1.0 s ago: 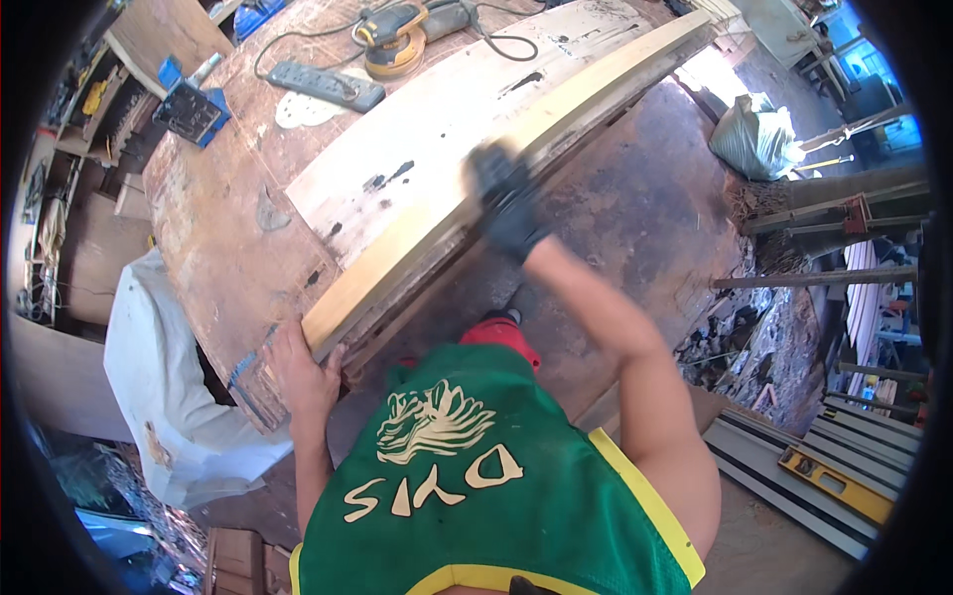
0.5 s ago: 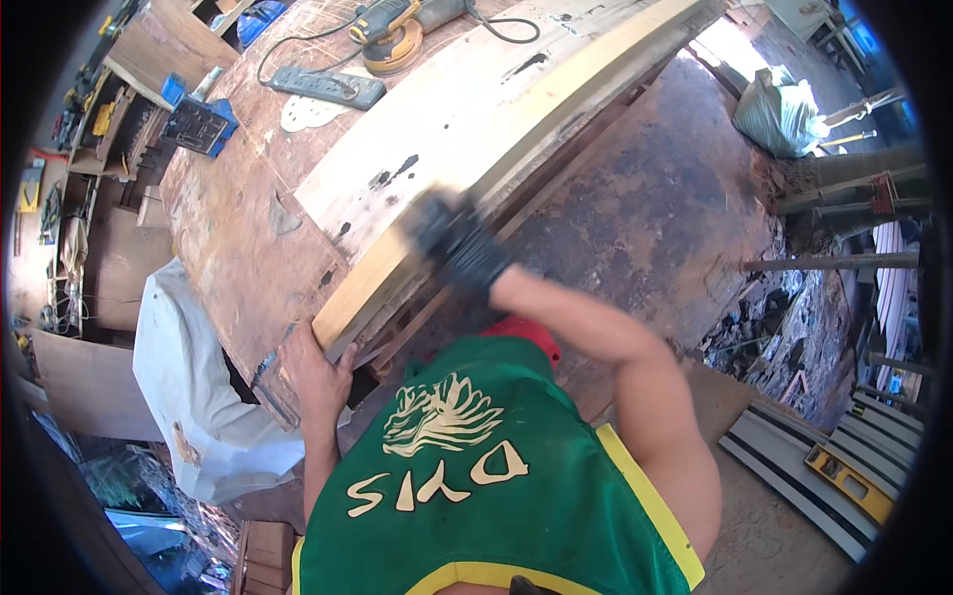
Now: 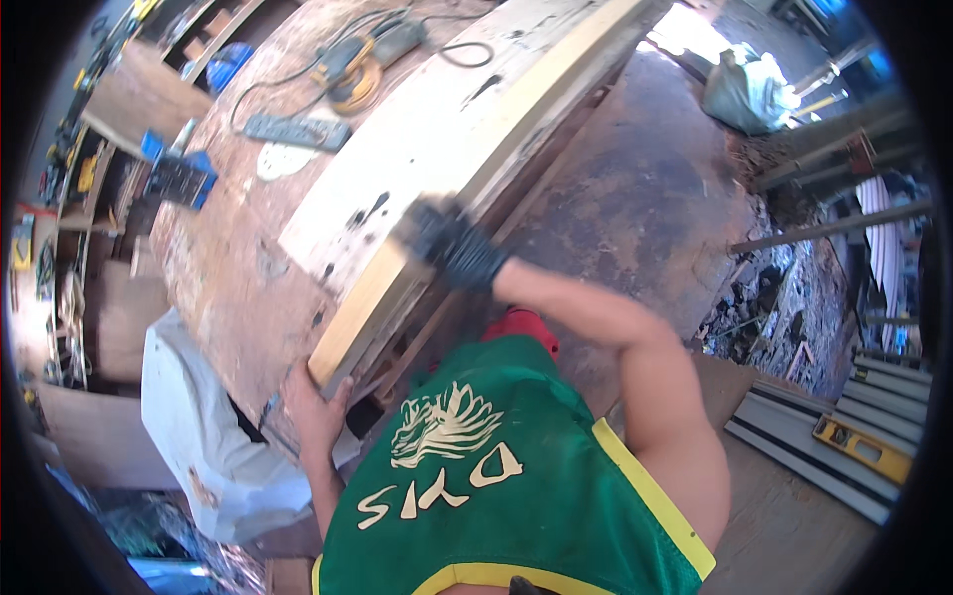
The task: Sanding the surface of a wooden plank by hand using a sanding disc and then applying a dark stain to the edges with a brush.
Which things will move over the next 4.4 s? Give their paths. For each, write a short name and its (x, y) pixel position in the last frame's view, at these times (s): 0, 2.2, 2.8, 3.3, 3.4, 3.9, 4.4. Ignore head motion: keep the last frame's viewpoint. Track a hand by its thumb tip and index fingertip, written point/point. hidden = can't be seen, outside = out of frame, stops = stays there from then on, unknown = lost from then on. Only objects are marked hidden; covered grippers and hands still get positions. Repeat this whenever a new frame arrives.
long pale wooden plank: (514, 116) (554, 61) (591, 32) (589, 33) (596, 25) (614, 15) (614, 15)
round perforated sanding disc: (420, 220) (563, 62) (602, 23) (626, 9) outside (675, 26) (693, 42)
left hand: (346, 383)/(305, 356) (544, 100)/(504, 74) (604, 51)/(570, 27) (606, 52)/(563, 29) (613, 43)/(570, 19) (680, 14)/(657, 13) (693, 42)/(694, 51)
right hand: (417, 258)/(389, 236) (571, 68)/(559, 39) (603, 38)/(593, 14) (623, 21)/outside (646, 4)/outside (682, 30)/(664, 32) (700, 39)/(679, 29)

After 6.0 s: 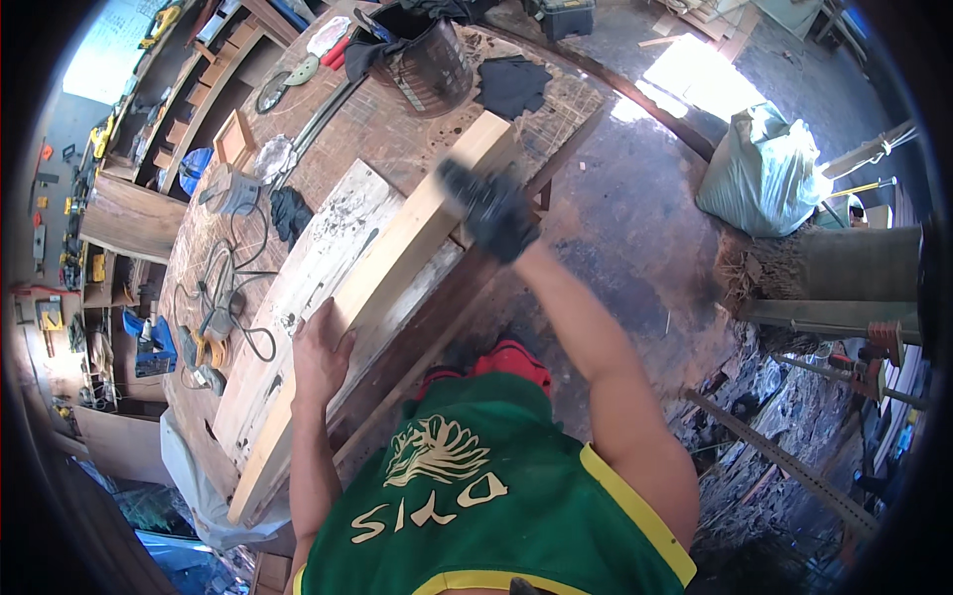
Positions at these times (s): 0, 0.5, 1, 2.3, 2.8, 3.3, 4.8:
long pale wooden plank: (325, 339) (326, 337) (323, 342) (304, 378) (305, 381) (305, 374) (317, 370)
round perforated sanding disc: (451, 181) (484, 143) (391, 256) (320, 356) (310, 368) (319, 361) (259, 462)
left hand: (353, 335)/(330, 301) (348, 335)/(325, 302) (349, 335)/(328, 301) (290, 408)/(285, 377) (298, 416)/(284, 374) (268, 435)/(257, 381) (245, 453)/(251, 439)
right hand: (467, 199)/(443, 171) (494, 177)/(479, 139) (430, 256)/(393, 241) (332, 369)/(321, 346) (337, 383)/(302, 380) (335, 391)/(304, 374) (284, 466)/(255, 466)

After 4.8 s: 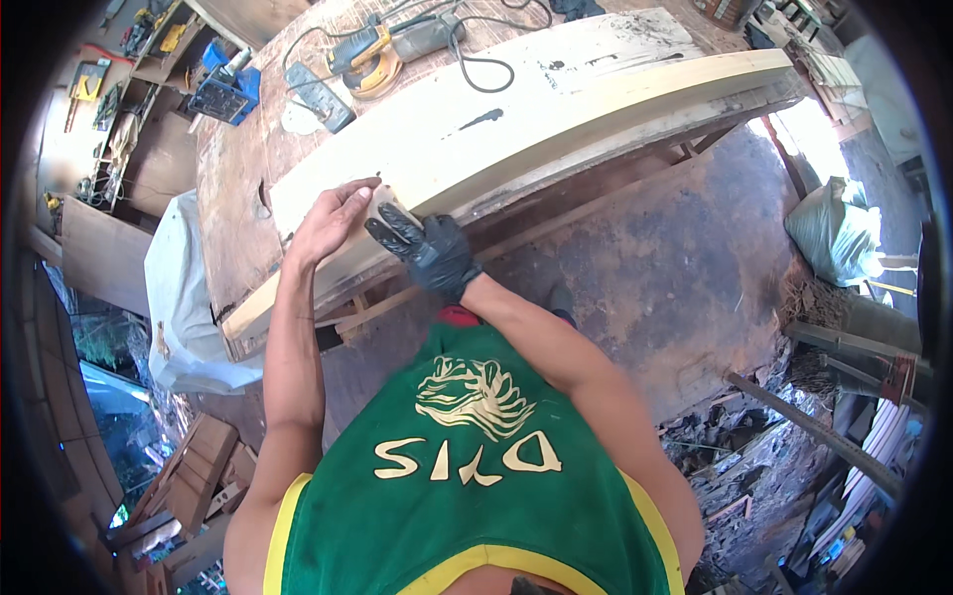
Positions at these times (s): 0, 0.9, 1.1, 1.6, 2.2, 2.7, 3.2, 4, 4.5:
long pale wooden plank: (548, 131) (536, 150) (536, 150) (536, 150) (523, 159) (513, 165) (521, 154) (542, 137) (542, 137)
round perforated sanding disc: (387, 211) (311, 265) (318, 288) (281, 310) (349, 244) (319, 259) (293, 272) (367, 208) (649, 75)
left hand: (370, 188)/(376, 184) (362, 153)/(397, 167) (310, 239)/(316, 184) (269, 335)/(264, 301) (349, 251)/(351, 221) (307, 284)/(304, 260) (286, 291)/(293, 260) (359, 225)/(380, 193) (649, 80)/(650, 65)
right hand: (418, 235)/(383, 209) (333, 297)/(307, 274) (339, 311)/(308, 284) (300, 319)/(290, 301) (377, 272)/(373, 210) (390, 266)/(382, 205) (386, 264)/(382, 207) (612, 380)/(657, 383) (632, 223)/(691, 207)

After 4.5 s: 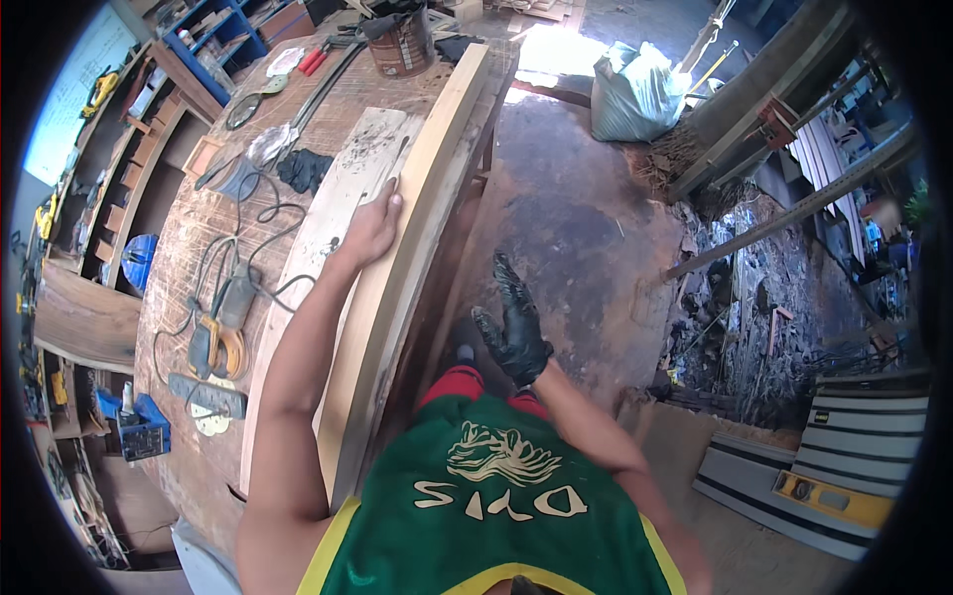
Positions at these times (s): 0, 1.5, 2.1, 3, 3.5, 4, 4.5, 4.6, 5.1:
long pale wooden plank: (369, 309) (405, 269) (409, 247) (411, 248) (424, 260) (424, 265) (419, 289) (421, 289) (412, 294)
round perforated sanding disc: (395, 189) (472, 61) (474, 58) (425, 98) (476, 63) (427, 188) (447, 148) (410, 255) (306, 285)
left hand: (397, 197)/(390, 178) (470, 67)/(469, 59) (474, 61)/(470, 51) (443, 90)/(429, 92) (477, 75)/(469, 62) (419, 188)/(420, 158) (441, 157)/(440, 135) (403, 259)/(401, 233) (305, 271)/(298, 262)
right hand: (476, 314)/(502, 261) (451, 159)/(467, 137) (484, 85)/(476, 86) (492, 70)/(488, 69) (502, 75)/(490, 77) (506, 71)/(495, 72) (507, 66)/(496, 69) (508, 68)/(497, 69) (505, 38)/(499, 34)

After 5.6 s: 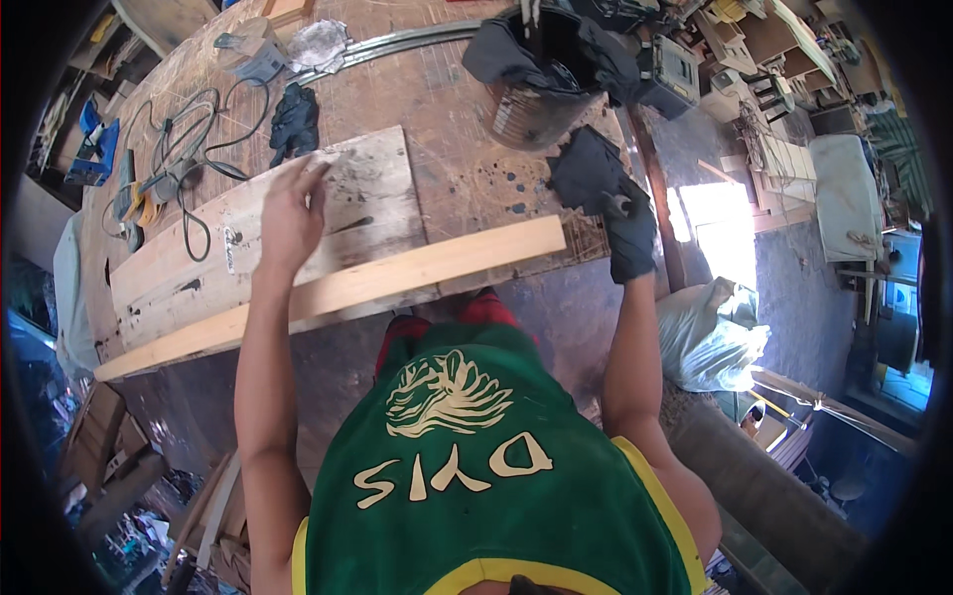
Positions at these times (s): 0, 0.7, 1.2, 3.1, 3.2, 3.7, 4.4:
long pale wooden plank: (276, 312) (261, 301) (228, 315) (272, 326) stops
left hand: (323, 184)/(322, 159) (257, 354)/(223, 345) (200, 351)/(210, 343) (367, 433)/(370, 428) (385, 439)/(386, 436) (386, 411)/(379, 412) (408, 401)/(396, 403)
right hand: (604, 195)/(618, 179) (579, 204)/(558, 188) (627, 200)/(591, 198) (531, 68)/(528, 55) (521, 78)/(518, 71) (588, 50)/(578, 34) (600, 47)/(599, 40)

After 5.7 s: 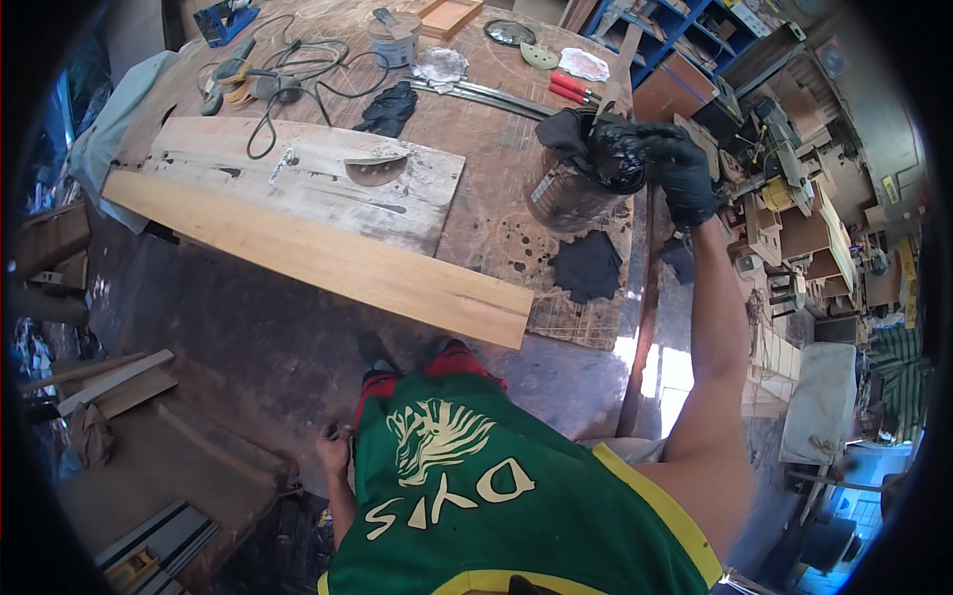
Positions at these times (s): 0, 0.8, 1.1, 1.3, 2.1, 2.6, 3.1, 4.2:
dark stain-soaked rag: (618, 155) (466, 286) (379, 259) (295, 241) (495, 311) (257, 235) (183, 200) (112, 176)
left hand: (347, 427)/(335, 419) (314, 450)/(305, 443) (291, 449)/(283, 445) (278, 447)/(271, 442) (337, 448)/(328, 446) (385, 490)/(384, 489) (276, 474)/(279, 476) (166, 373)/(171, 379)
right hand: (649, 158)/(642, 147) (477, 277)/(473, 273) (371, 260)/(376, 251) (293, 236)/(307, 231) (492, 319)/(490, 305) (251, 237)/(257, 231) (177, 201)/(187, 199) (109, 161)/(110, 166)

